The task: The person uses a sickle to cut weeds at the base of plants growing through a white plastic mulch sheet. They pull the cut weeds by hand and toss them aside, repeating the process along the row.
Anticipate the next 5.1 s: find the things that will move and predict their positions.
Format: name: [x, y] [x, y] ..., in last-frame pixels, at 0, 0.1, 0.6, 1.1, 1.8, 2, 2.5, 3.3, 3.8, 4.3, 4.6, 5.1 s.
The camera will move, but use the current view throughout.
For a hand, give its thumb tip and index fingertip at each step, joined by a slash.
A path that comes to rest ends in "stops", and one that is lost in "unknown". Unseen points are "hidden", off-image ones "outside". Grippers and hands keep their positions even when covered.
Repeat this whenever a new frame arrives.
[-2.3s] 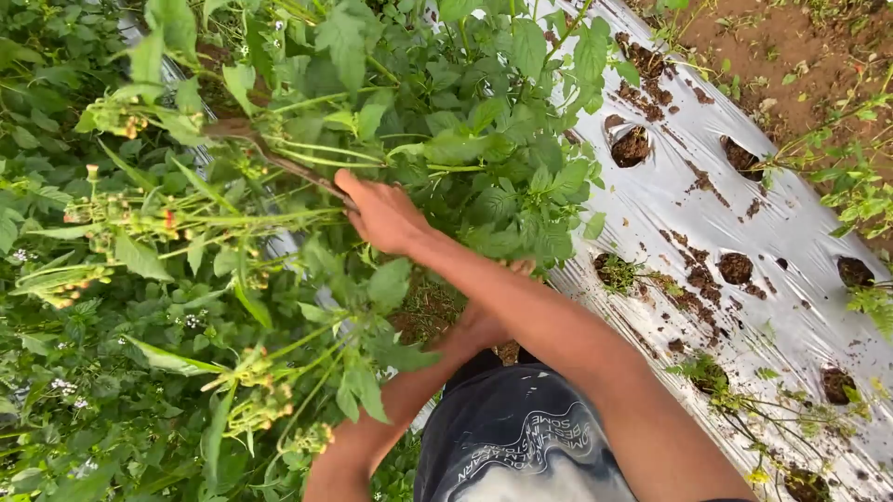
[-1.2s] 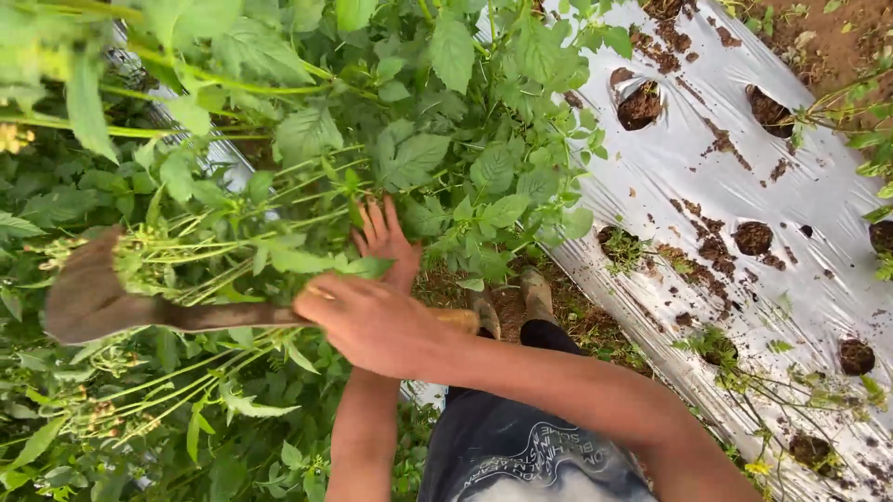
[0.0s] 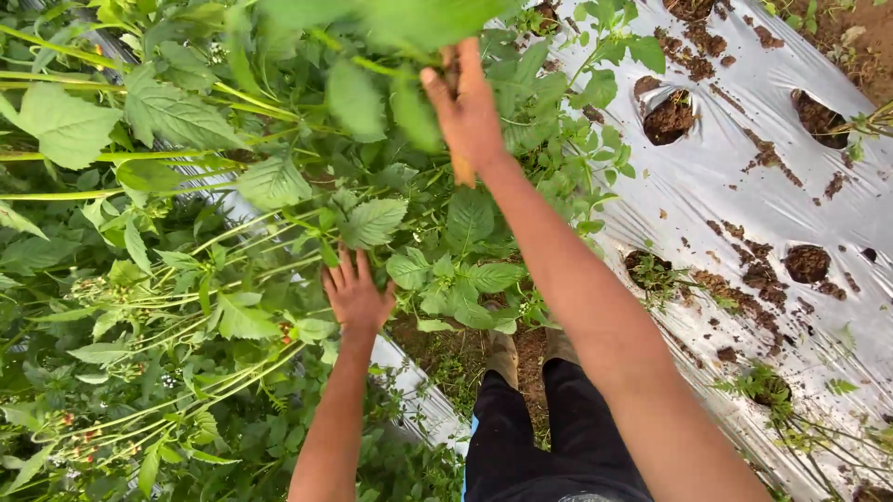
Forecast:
sickle with wooden handle: [449, 63] [382, 75] [287, 211] [306, 306] [328, 305] [345, 285] [499, 161] [588, 138] [665, 194] [557, 246] [582, 242] [563, 254]
large thick-stemmed weed with orange buds: [286, 265] [282, 265] [300, 296] [345, 324] [374, 298] [381, 281] [389, 243] stops
tall slender broad-leaved weed with white flowers: [481, 244] [481, 244] [481, 244] [469, 228] [482, 219] [489, 230] [607, 227] [685, 199] [658, 235] [557, 236] [559, 238] [541, 235]
left hand: [398, 277]/[359, 245] [397, 279]/[357, 248] [389, 311]/[360, 292] [396, 354]/[386, 358] [419, 360]/[421, 362] [406, 335]/[410, 336] [440, 299]/[444, 295] [517, 184]/[541, 148] [515, 128]/[506, 91] [506, 119]/[501, 111] [511, 128]/[506, 117] [493, 137]/[500, 123]
right hand: [422, 64]/[438, 65] [369, 109]/[373, 87] [326, 228]/[332, 222] [337, 305]/[340, 307] [357, 316]/[357, 311] [378, 296]/[380, 295] [524, 219]/[536, 208] [611, 164]/[619, 153] [671, 227]/[674, 228] [549, 280]/[551, 279] [562, 271]/[569, 274] [544, 283]/[545, 280]

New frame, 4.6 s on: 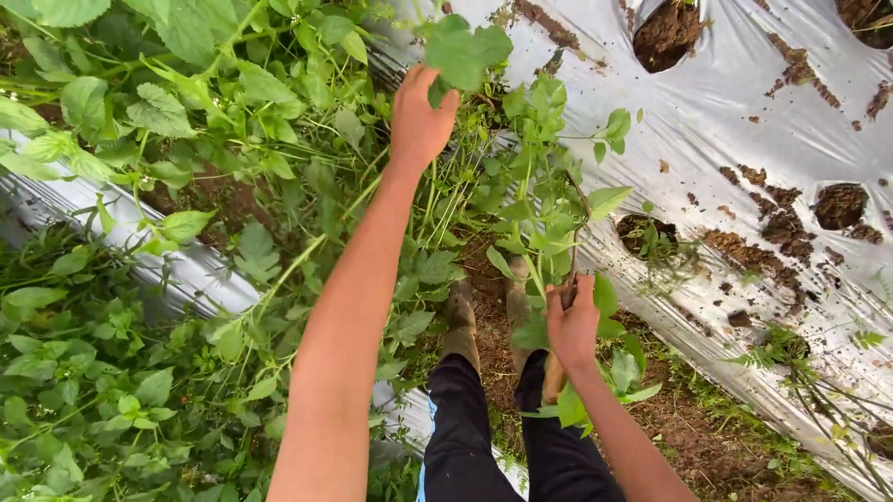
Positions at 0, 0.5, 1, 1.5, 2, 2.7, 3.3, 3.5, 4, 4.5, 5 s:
sickle with wooden handle: [575, 244] [550, 261] [477, 311] [517, 241] [488, 157] [492, 157] [483, 159] [500, 161] [499, 157] [489, 159] [496, 181]
large thick-stemmed weed with orange buds: [335, 258] [335, 258] [335, 258] [335, 258] [342, 241] [356, 245] [354, 231] stops
tall slender broad-leaved weed with white flowers: [544, 244] [517, 238] [568, 203] stops
left hand: [453, 91]/[444, 71] [427, 110]/[434, 85] [402, 214]/[406, 201] [447, 168]/[469, 134] [428, 134]/[421, 104] [441, 153]/[415, 134] stops
right hand: [552, 288]/[562, 291] [529, 304]/[531, 299] [468, 344]/[474, 329] [499, 286]/[502, 273] [485, 190]/[481, 180] [488, 188]/[489, 173] [483, 188]/[484, 175] [488, 197]/[488, 183] [485, 190]/[486, 185] [484, 189]/[482, 186] [494, 217]/[500, 194]

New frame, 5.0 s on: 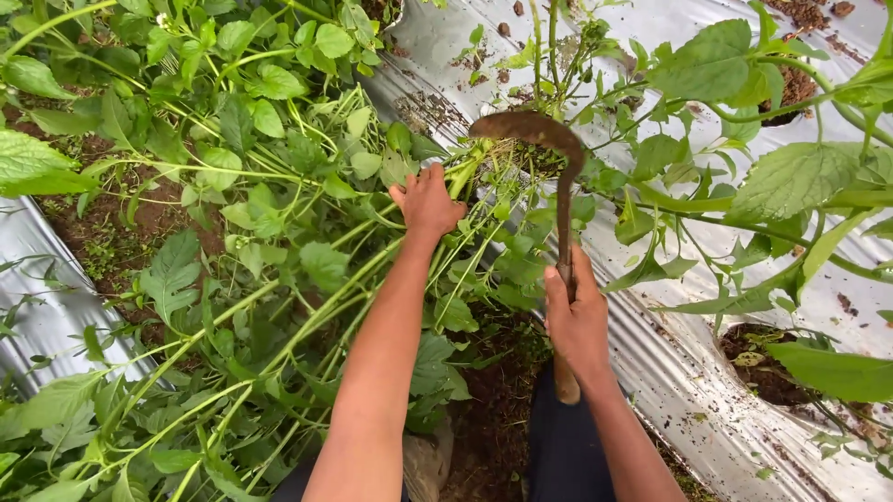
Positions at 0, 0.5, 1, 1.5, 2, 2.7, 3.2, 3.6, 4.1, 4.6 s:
sickle with wooden handle: [564, 216] [577, 175] [592, 189] [552, 203] [562, 205] [560, 202] [549, 208] [544, 199] [559, 201] [544, 210]
large thick-stemmed weed with orange buds: [321, 293] [325, 314] [322, 313] [320, 308] [318, 305] [325, 304] [323, 304] [323, 302] [324, 300] [321, 293]
right hand: [554, 273]/[563, 243] [562, 250]/[583, 225] [563, 244]/[567, 240] [549, 256]/[554, 252] [560, 263]/[560, 256] [547, 258]/[550, 252] [546, 265]/[549, 261] [543, 256]/[548, 250] [547, 262]/[552, 259] [540, 268]/[544, 263]

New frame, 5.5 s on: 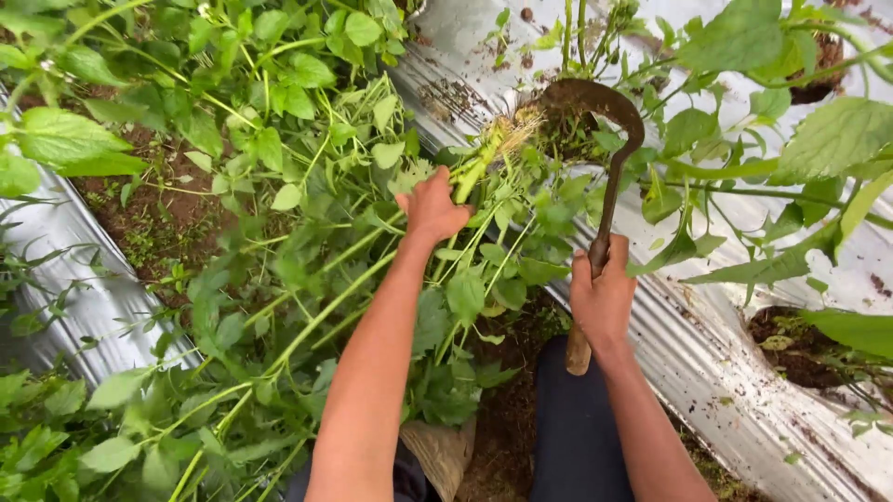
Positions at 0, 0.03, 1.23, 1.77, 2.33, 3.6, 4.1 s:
sickle with wooden handle: [610, 195] [607, 193] outside hidden hidden hidden hidden
large thick-stemmed weed with orange buds: [335, 300] [333, 299] [126, 263] hidden hidden hidden outside
left hand: [467, 211]/[454, 189] [465, 210]/[452, 189] [422, 103]/outside unknown
right hand: [585, 254]/[590, 255] [581, 253]/[588, 254] [818, 310]/[813, 288] unknown

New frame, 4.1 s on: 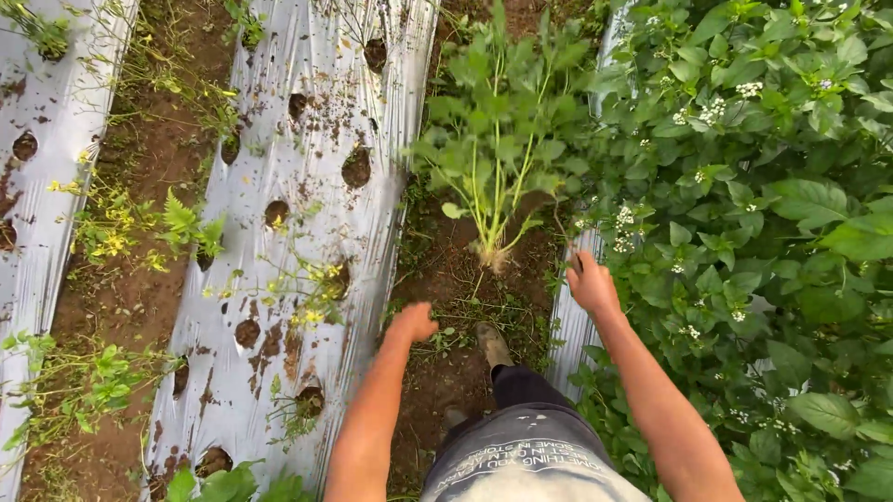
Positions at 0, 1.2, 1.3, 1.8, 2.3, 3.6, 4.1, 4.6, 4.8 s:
sickle with wooden handle: [569, 244] [392, 436] [379, 465] outside [170, 444] outside outside [280, 489] outside
left hand: [438, 322]/[433, 306] outside outside outside outside outside outside outside outside
right hand: [564, 272]/[568, 260] [400, 446]/[406, 437] [386, 476]/[391, 465] outside [214, 452]/[201, 458] outside outside [303, 491]/[301, 493] outside

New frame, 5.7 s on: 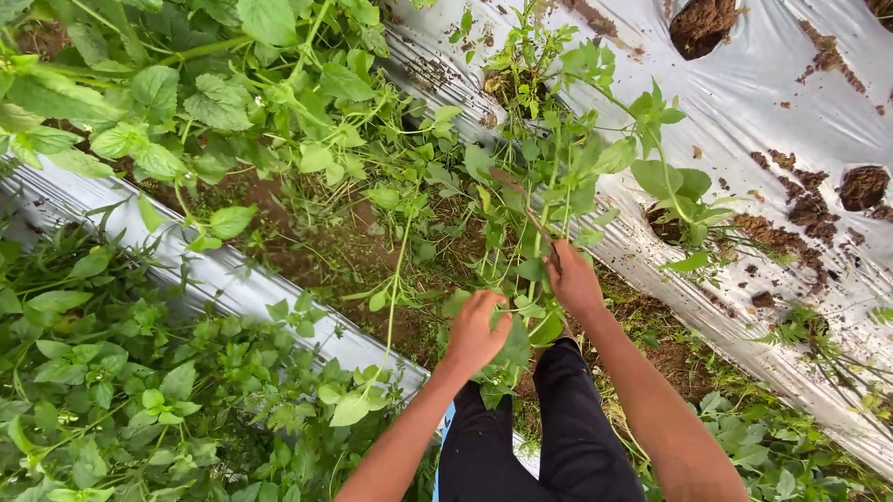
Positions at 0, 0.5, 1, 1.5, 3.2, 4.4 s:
sickle with wooden handle: [537, 226] [578, 237] [586, 222] [604, 221] [575, 118] [650, 35]
tall slender broad-leaved weed with white flowers: [537, 258] [556, 251] stops
small thin plant with sparse leaves: [527, 49] [527, 49] [536, 34] [563, 91] [543, 92] [615, 39]
left hand: [508, 315]/[509, 301] [504, 201]/[505, 193] [515, 92]/[514, 80] [528, 97]/[540, 96] [519, 109]/[503, 106] [507, 128]/[509, 141]
right hand: [548, 261]/[555, 259] [584, 258]/[592, 257] [594, 254]/[600, 252] [623, 228]/[622, 226] [546, 156]/[560, 126] [620, 73]/[628, 66]

